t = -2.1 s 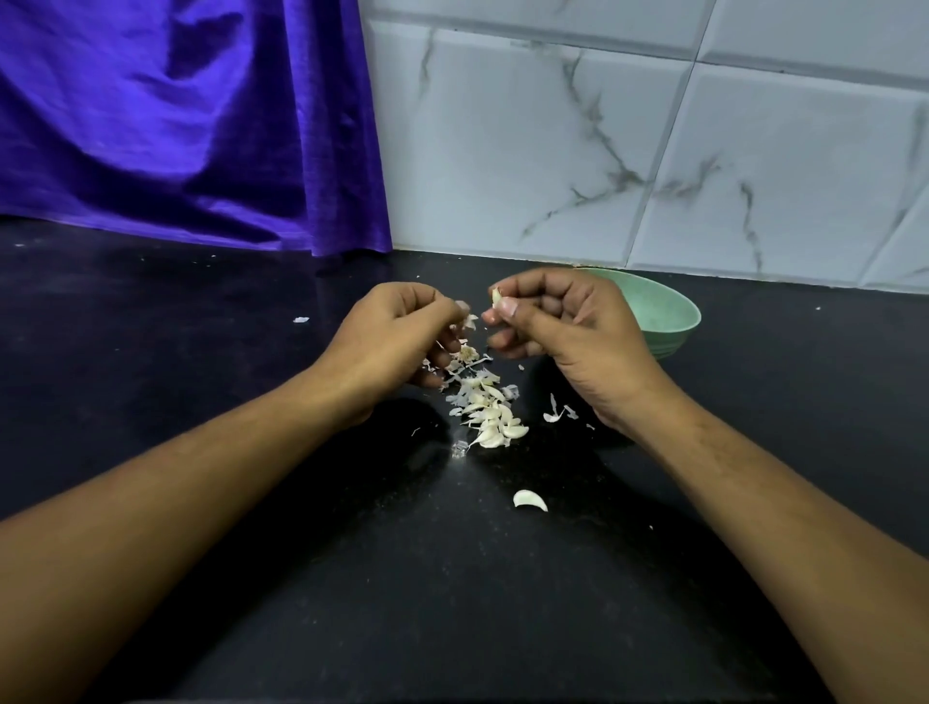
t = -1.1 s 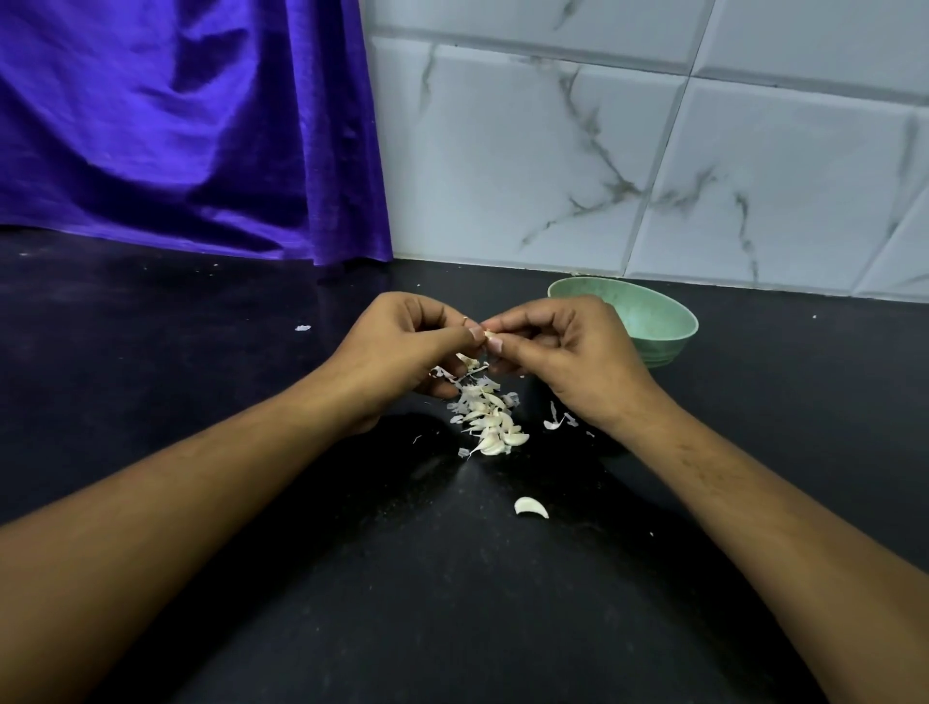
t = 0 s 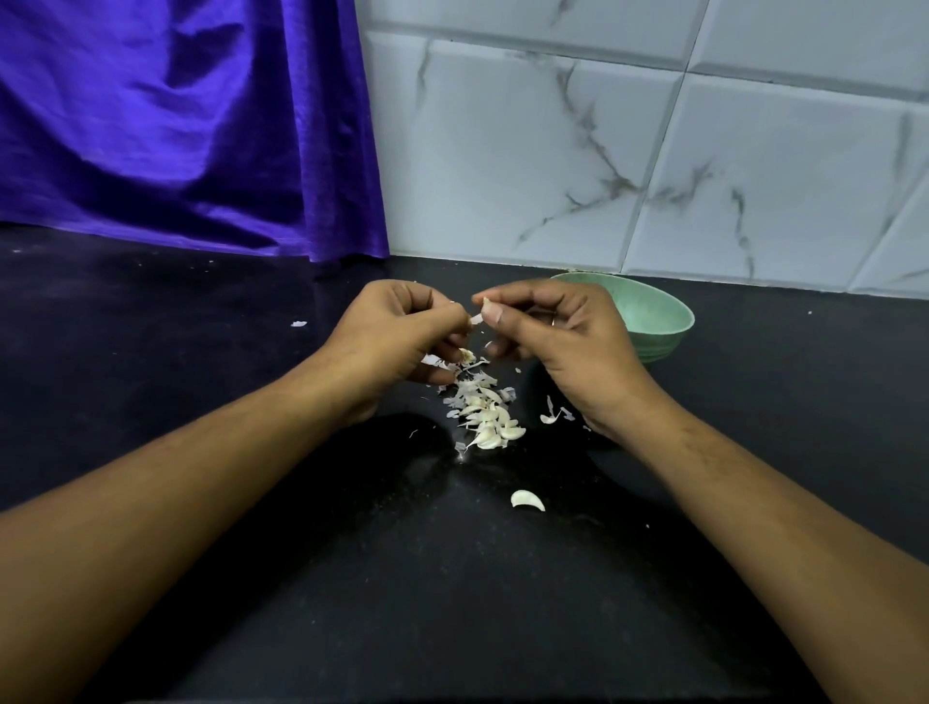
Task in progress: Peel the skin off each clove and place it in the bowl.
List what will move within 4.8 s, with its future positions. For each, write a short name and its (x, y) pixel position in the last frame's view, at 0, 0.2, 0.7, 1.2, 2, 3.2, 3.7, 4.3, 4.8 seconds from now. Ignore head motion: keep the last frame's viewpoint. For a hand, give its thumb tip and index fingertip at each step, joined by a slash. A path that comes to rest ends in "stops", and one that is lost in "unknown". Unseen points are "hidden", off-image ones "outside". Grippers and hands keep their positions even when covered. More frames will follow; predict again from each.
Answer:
small garlic clove: (485, 306) (492, 298) (501, 303) (498, 317) (483, 332) (494, 289) (499, 299) (489, 316) (491, 324)
left hand: (467, 322)/(467, 332) (458, 323)/(461, 333) (455, 313)/(455, 329) (467, 334)/(457, 328) (463, 336)/(462, 353) (474, 325)/(471, 342) (473, 336)/(456, 332) (488, 326)/(479, 323) (483, 325)/(482, 333)
right hand: (490, 314)/(480, 302) (497, 305)/(483, 295) (503, 304)/(497, 295) (499, 322)/(499, 307) (488, 335)/(487, 326) (496, 305)/(497, 297) (504, 306)/(495, 290) (497, 312)/(498, 310) (494, 314)/(497, 316)

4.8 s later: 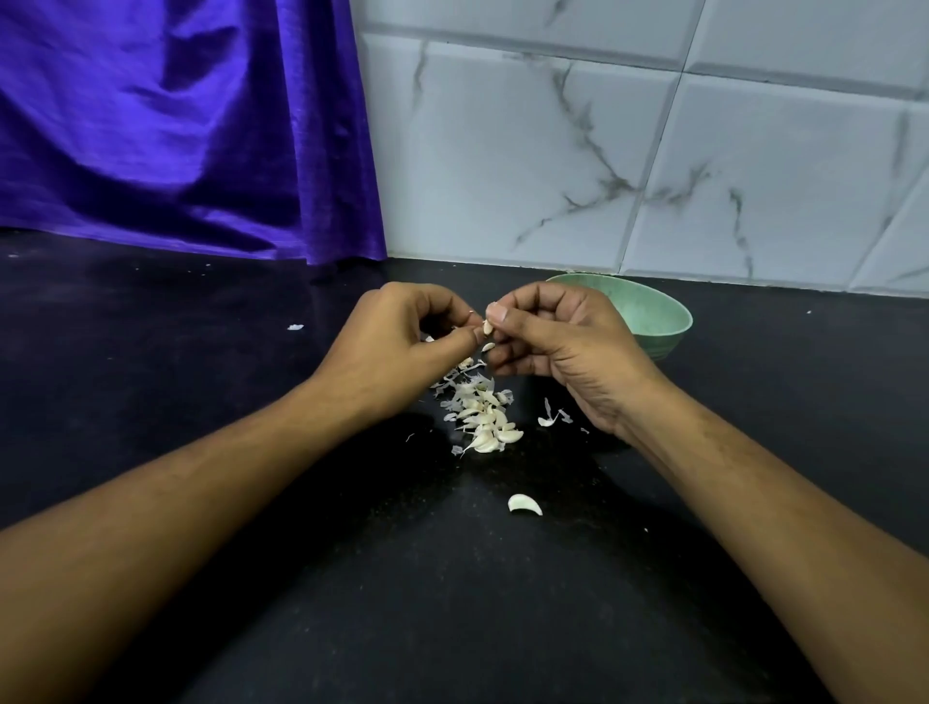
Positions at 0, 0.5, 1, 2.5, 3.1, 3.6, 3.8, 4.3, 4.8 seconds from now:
small garlic clove: (488, 327) (490, 324) (487, 319) (601, 272) hidden hidden hidden hidden hidden
crescent-shaped garlic clove: (524, 502) (524, 502) (524, 502) (524, 502) (524, 502) (499, 382) (491, 341) (486, 335) (484, 338)
left hand: (479, 328)/(479, 336) (488, 333)/(481, 337) (484, 329)/(480, 328) (497, 342)/(466, 346) (492, 340)/(442, 361) (477, 330)/(474, 344) (480, 329)/(478, 337) (480, 334)/(475, 341) (474, 338)/(474, 348)
right hand: (490, 317)/(494, 319) (497, 316)/(495, 317) (495, 327)/(488, 320) (607, 266)/(599, 265) (536, 492)/(527, 472) (484, 432)/(488, 432) (496, 348)/(491, 345) (484, 345)/(487, 332) (483, 346)/(490, 335)

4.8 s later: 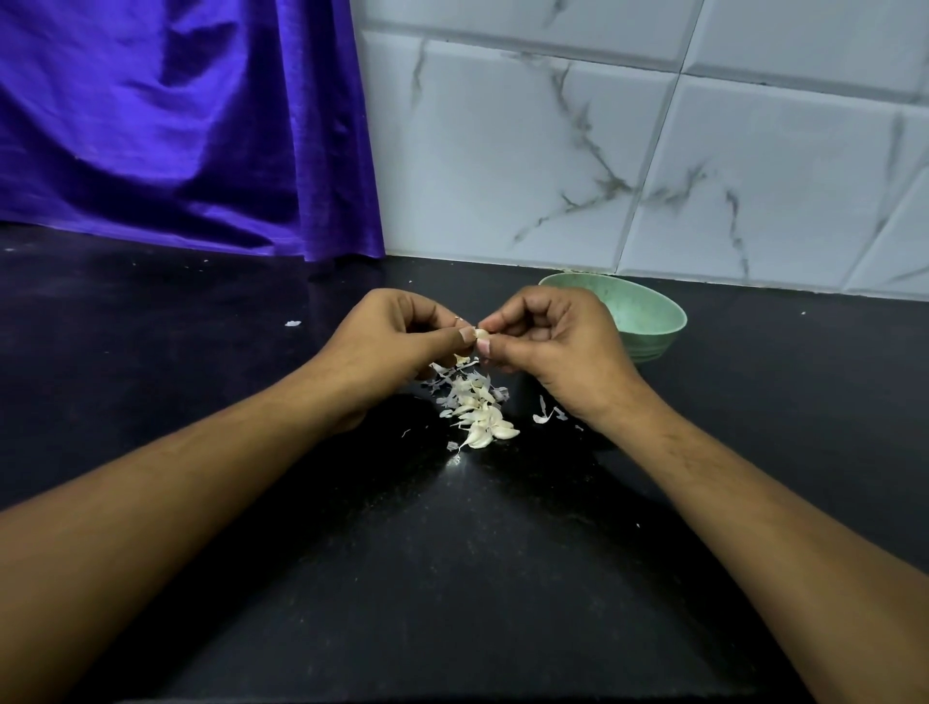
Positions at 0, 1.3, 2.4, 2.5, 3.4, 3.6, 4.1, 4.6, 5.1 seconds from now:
crescent-shaped garlic clove: (480, 335) (477, 314) (481, 318) (481, 321) (479, 333) (477, 332) (479, 315) (476, 320) (487, 291)
left hand: (471, 335)/(470, 346) (468, 305)/(461, 332) (472, 320)/(472, 331) (472, 323)/(472, 332) (467, 332)/(467, 342) (466, 330)/(465, 345) (468, 318)/(468, 331) (465, 320)/(464, 332) (458, 326)/(457, 341)
right hand: (479, 343)/(486, 332) (482, 325)/(470, 311) (484, 329)/(481, 320) (479, 333)/(479, 321) (480, 344)/(473, 328) (482, 342)/(473, 326) (481, 323)/(476, 309) (481, 332)/(474, 313) (493, 299)/(482, 287)

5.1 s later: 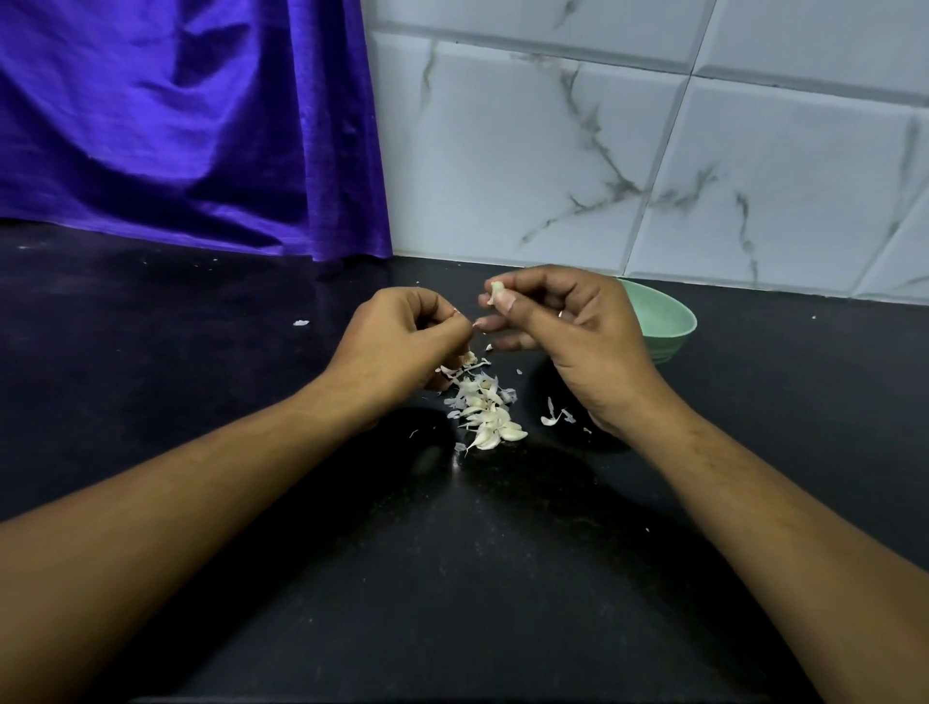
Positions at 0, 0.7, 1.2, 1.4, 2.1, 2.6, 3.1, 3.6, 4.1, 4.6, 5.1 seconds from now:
crescent-shaped garlic clove: (496, 292) (486, 318) (485, 322) (483, 321) (493, 308) (489, 320) (480, 327) (497, 301) (494, 313) (482, 324) (480, 321)
left hand: (466, 327)/(465, 341) (480, 322)/(479, 329) (481, 323)/(475, 337) (475, 326)/(473, 337) (458, 309)/(460, 323) (483, 314)/(475, 328) (472, 330)/(471, 345) (468, 319)/(469, 338) (487, 332)/(462, 330) (479, 322)/(478, 325) (471, 327)/(466, 343)
right hand: (503, 300)/(492, 288) (491, 329)/(487, 312) (487, 332)/(485, 316) (484, 332)/(483, 316) (495, 323)/(488, 306) (491, 331)/(490, 318) (485, 337)/(480, 324) (502, 309)/(496, 294) (501, 312)/(503, 307) (491, 327)/(494, 321) (485, 327)/(488, 325)

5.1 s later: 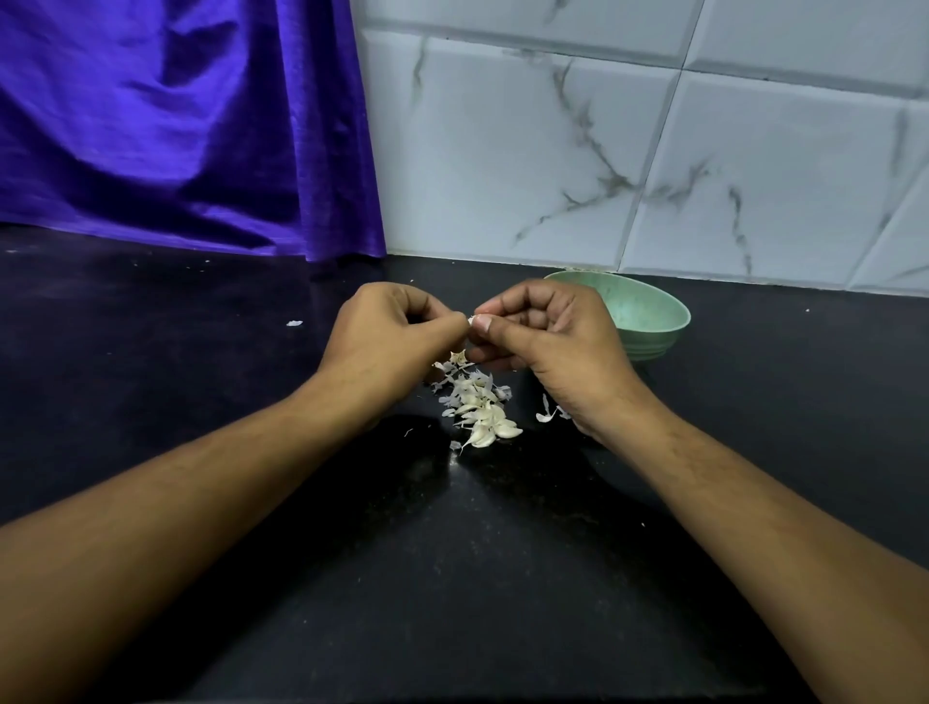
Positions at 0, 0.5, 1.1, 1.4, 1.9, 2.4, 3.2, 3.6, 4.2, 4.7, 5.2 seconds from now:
crescent-shaped garlic clove: (473, 319) (469, 322) (480, 315) (491, 305) (486, 313) (484, 323) (486, 329) (475, 318) (479, 314) stops
left hand: (464, 325)/(460, 342) (461, 326)/(459, 345) (461, 322)/(463, 338) (444, 309)/(451, 340) (483, 328)/(466, 327) (476, 316)/(469, 326) (481, 326)/(475, 341) (471, 316)/(462, 336) (488, 299)/(458, 328) (479, 309)/(473, 320) (475, 309)/(470, 320)
right hand: (479, 325)/(481, 323) (478, 324)/(474, 326) (479, 329)/(480, 321) (493, 312)/(487, 298) (495, 317)/(495, 311) (482, 338)/(483, 324) (492, 321)/(491, 311) (480, 334)/(472, 316) (485, 323)/(472, 309) (483, 325)/(486, 308) (485, 322)/(478, 306)

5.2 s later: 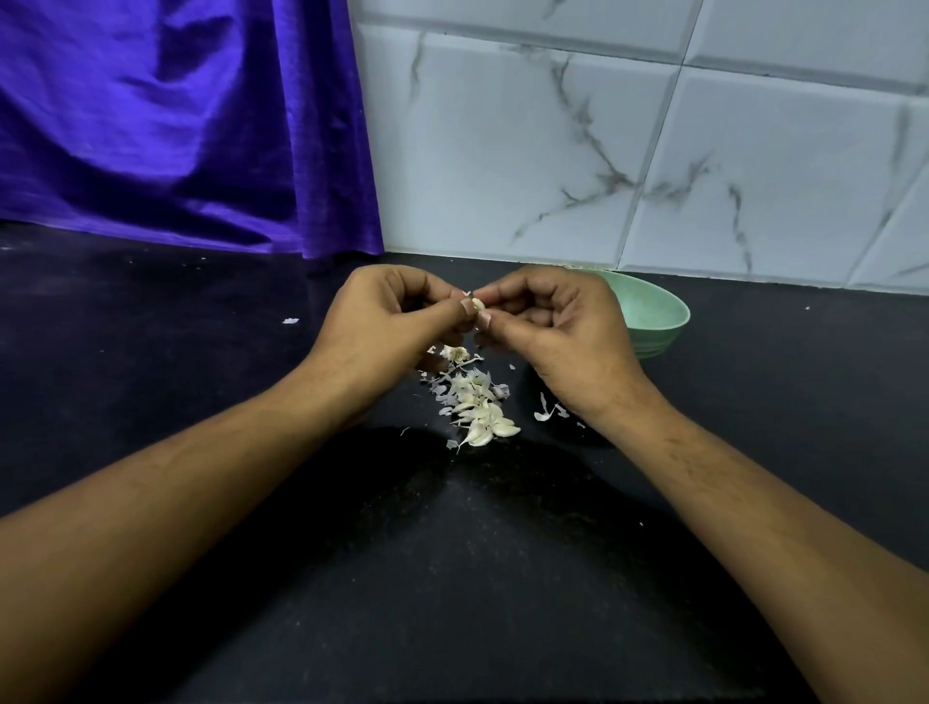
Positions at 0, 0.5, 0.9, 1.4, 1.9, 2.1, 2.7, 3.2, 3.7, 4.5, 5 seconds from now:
left hand: (472, 307)/(467, 318) (465, 305)/(463, 319) (461, 305)/(461, 318) (466, 311)/(469, 320) (468, 314)/(467, 328) (471, 313)/(468, 327) (457, 287)/(449, 333) (471, 310)/(466, 320) (466, 322)/(467, 330) (468, 316)/(469, 322) (472, 310)/(471, 311)
right hand: (482, 319)/(475, 303) (478, 316)/(475, 298) (476, 318)/(473, 303) (479, 324)/(476, 305) (478, 326)/(475, 306) (477, 329)/(473, 310) (484, 316)/(475, 295) (486, 324)/(481, 311) (484, 323)/(484, 313) (483, 322)/(489, 311) (481, 325)/(492, 320)

